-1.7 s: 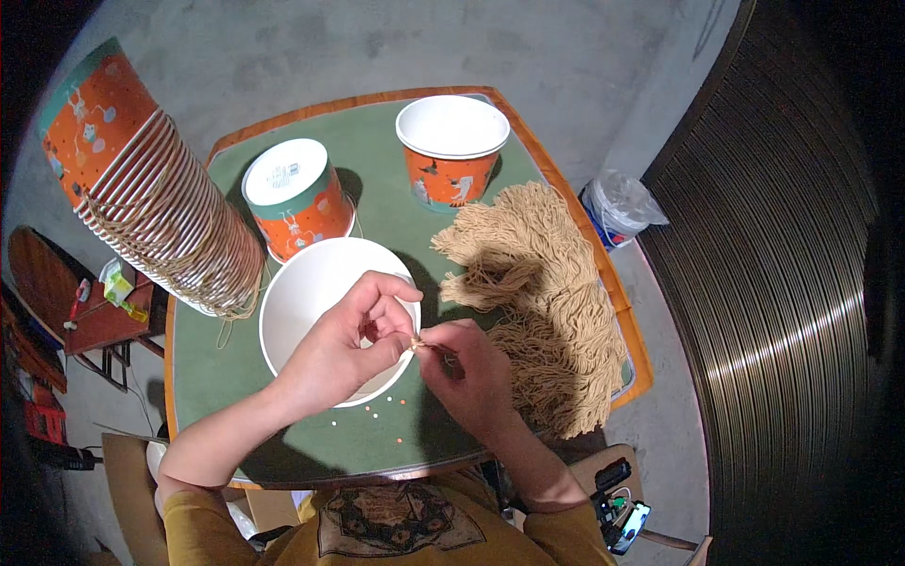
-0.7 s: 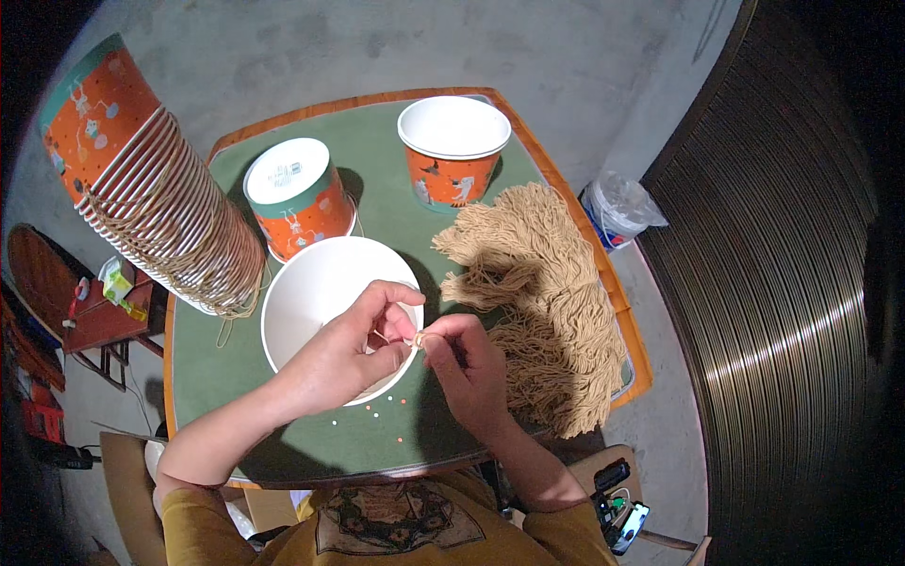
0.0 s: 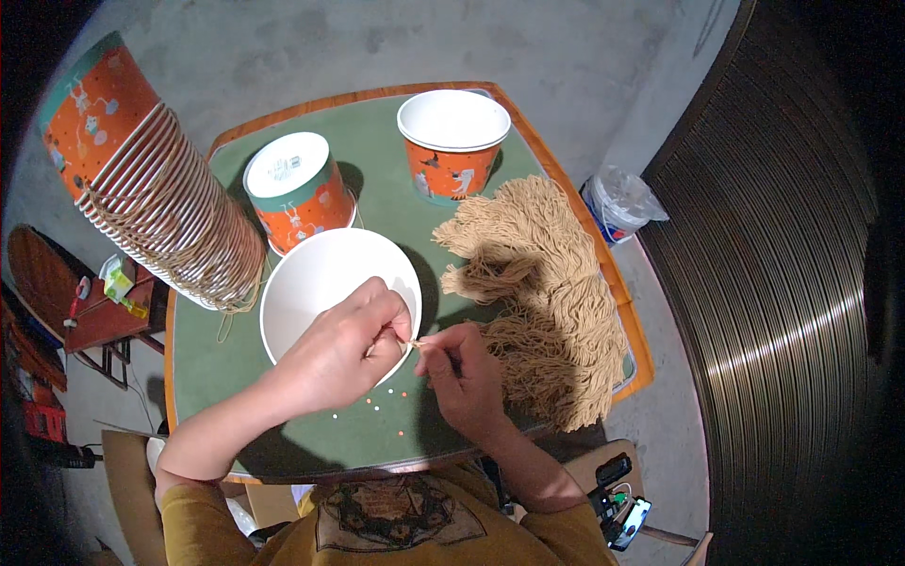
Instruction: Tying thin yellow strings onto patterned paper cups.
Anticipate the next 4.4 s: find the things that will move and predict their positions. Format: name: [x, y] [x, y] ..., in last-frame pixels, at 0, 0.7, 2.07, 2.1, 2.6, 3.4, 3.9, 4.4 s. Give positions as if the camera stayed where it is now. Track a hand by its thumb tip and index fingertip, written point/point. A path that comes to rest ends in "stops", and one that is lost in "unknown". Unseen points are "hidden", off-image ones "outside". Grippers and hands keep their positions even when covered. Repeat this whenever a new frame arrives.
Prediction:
thin yellow string: [413, 344] [412, 351] [414, 350] [419, 348] [355, 404] [349, 422] [343, 425] [328, 300]
left hand: [388, 341]/[395, 334] [394, 345]/[396, 340] [410, 354]/[394, 340] [406, 360]/[391, 345] [295, 373]/[291, 349] [343, 372]/[356, 375] [333, 368]/[349, 363] [324, 319]/[304, 319]
right hand: [427, 347]/[431, 344] [419, 361]/[425, 359] [412, 364]/[422, 354] [414, 363]/[423, 354] [358, 430]/[351, 433] [356, 450]/[349, 445] [358, 482]/[363, 465] [585, 394]/[543, 408]

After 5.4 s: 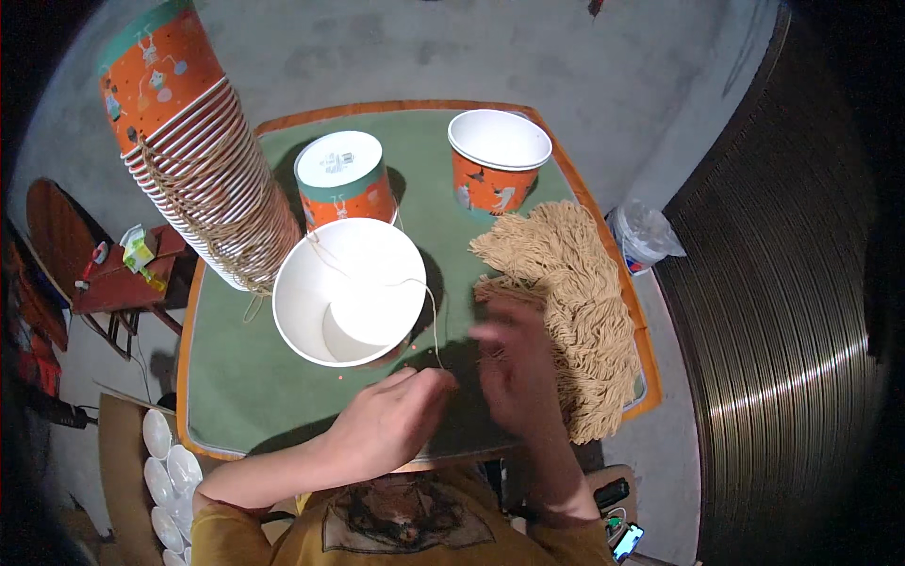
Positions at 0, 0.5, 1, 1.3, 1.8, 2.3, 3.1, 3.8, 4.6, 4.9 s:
orange patterned paper cup: [349, 293] [350, 290] [348, 295] [358, 291] [372, 290] [361, 263] [359, 271] [357, 278] [392, 277] [392, 277]
thin yellow string: [426, 290] [406, 283] [399, 230] [403, 232] [411, 248] [412, 256] [424, 258] [430, 273] [417, 292] [436, 301]
left hand: [439, 407]/[446, 386] [366, 352]/[370, 327] [323, 313]/[334, 300] [349, 321]/[354, 305] [362, 319]/[377, 291] [376, 315]/[386, 299] [377, 323]/[386, 273] [403, 330]/[405, 322] [405, 292]/[408, 274] [435, 318]/[440, 298]
right hand: [467, 366]/[462, 342] [466, 337]/[452, 335] [405, 322]/[394, 314] [411, 325]/[402, 319] [407, 344]/[414, 333] [409, 331]/[414, 332] [409, 327]/[421, 324] [416, 341]/[428, 335] [433, 316]/[434, 310] [447, 297]/[444, 298]

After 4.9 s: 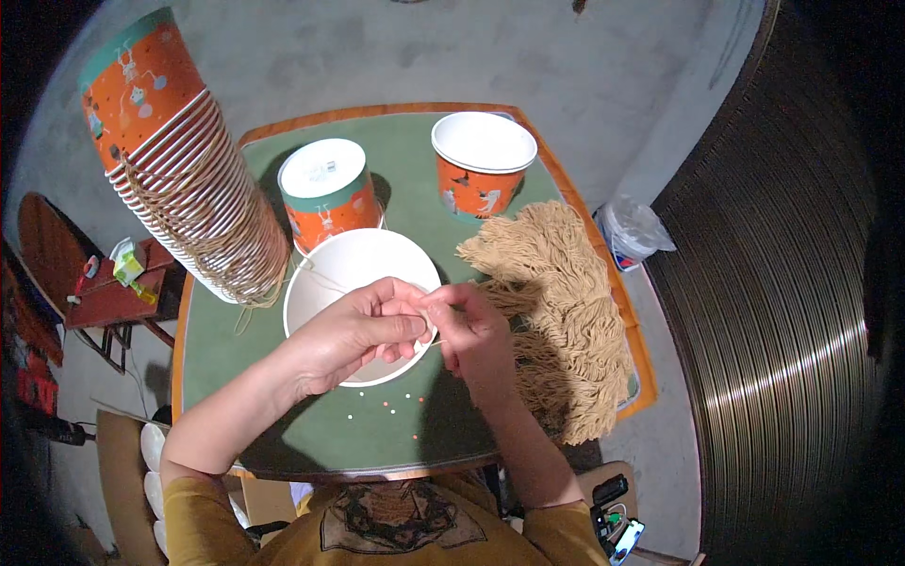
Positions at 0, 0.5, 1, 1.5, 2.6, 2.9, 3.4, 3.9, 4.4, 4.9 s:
thin yellow string: [423, 310] [439, 315] [458, 325] [457, 322] [450, 336] stops
left hand: [422, 327]/[427, 306] [433, 321]/[434, 321] [450, 331]/[452, 339] [448, 333]/[451, 338] [438, 337]/[442, 321] [432, 342]/[436, 329] [438, 344]/[436, 339] [439, 339]/[439, 314] [439, 334]/[439, 304] [436, 341]/[440, 308]
right hand: [434, 305]/[430, 306] [458, 316]/[450, 306] [451, 289]/[448, 277] [455, 346]/[469, 333] [442, 349]/[460, 330] [450, 343]/[463, 336] [449, 353]/[460, 349] [454, 340]/[456, 342] [451, 346]/[461, 339] [448, 353]/[460, 346]

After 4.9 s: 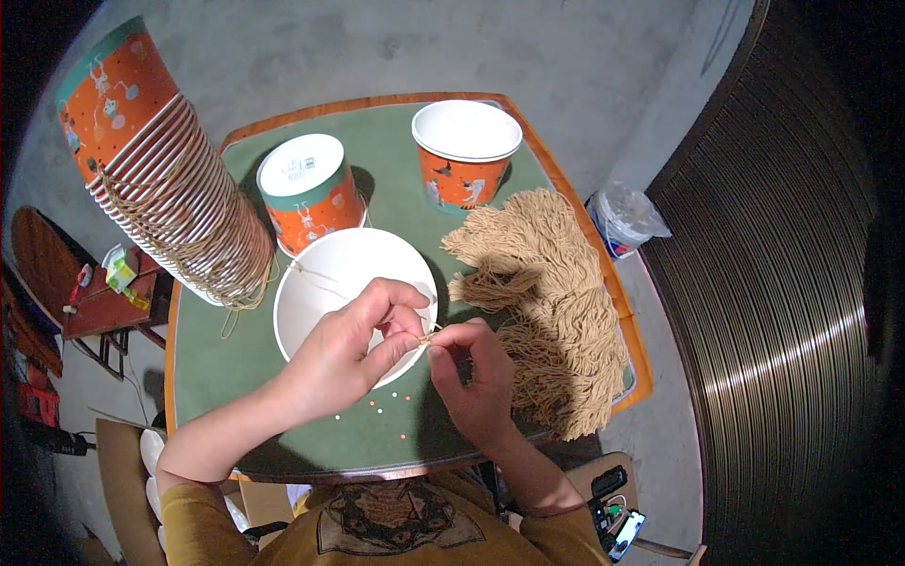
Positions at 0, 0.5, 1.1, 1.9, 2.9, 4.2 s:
thin yellow string: [427, 337] [426, 336] [428, 344] [425, 355] [404, 360] [392, 321]
left hand: [414, 341]/[417, 307] [417, 348]/[425, 313] [403, 350]/[404, 341] [409, 339]/[404, 333] [329, 381]/[332, 360] [358, 369]/[364, 368]
right hand: [429, 352]/[441, 344] [426, 349]/[440, 338] [434, 354]/[438, 351] [422, 375]/[430, 371] [400, 401]/[406, 389] [378, 384]/[377, 374]

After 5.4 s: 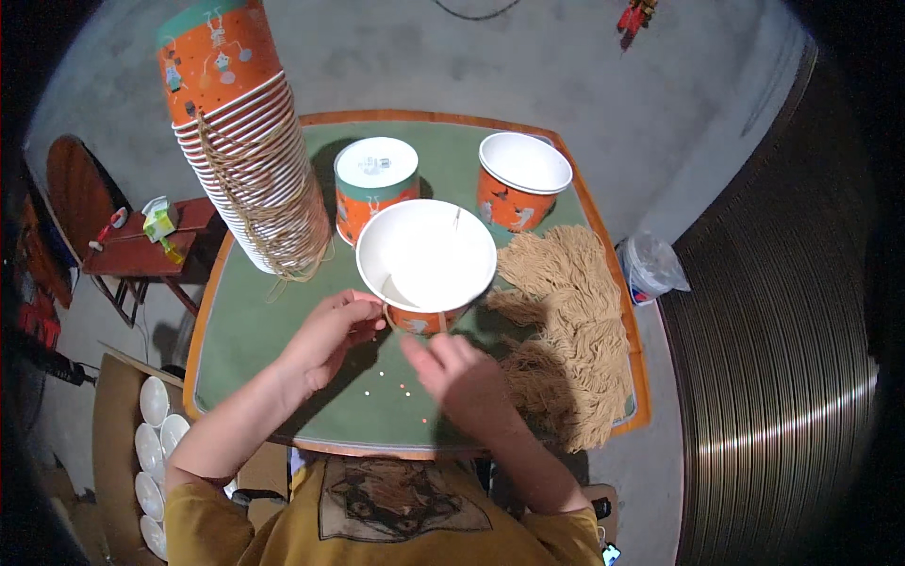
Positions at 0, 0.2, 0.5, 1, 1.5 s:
orange patterned paper cup: [426, 265] [422, 263] [437, 261] [397, 136] [380, 159]
thin yellow string: [444, 317] [456, 315] [430, 278] [389, 218] [367, 220]
left hand: [375, 307]/[377, 309] [352, 311]/[355, 288] [364, 307]/[367, 245] [358, 161]/[318, 95] [331, 137]/[341, 128]
right hand: [428, 371]/[410, 341] [483, 322]/[471, 291] [507, 247]/[506, 238] [464, 137]/[451, 134] [430, 157]/[431, 150]

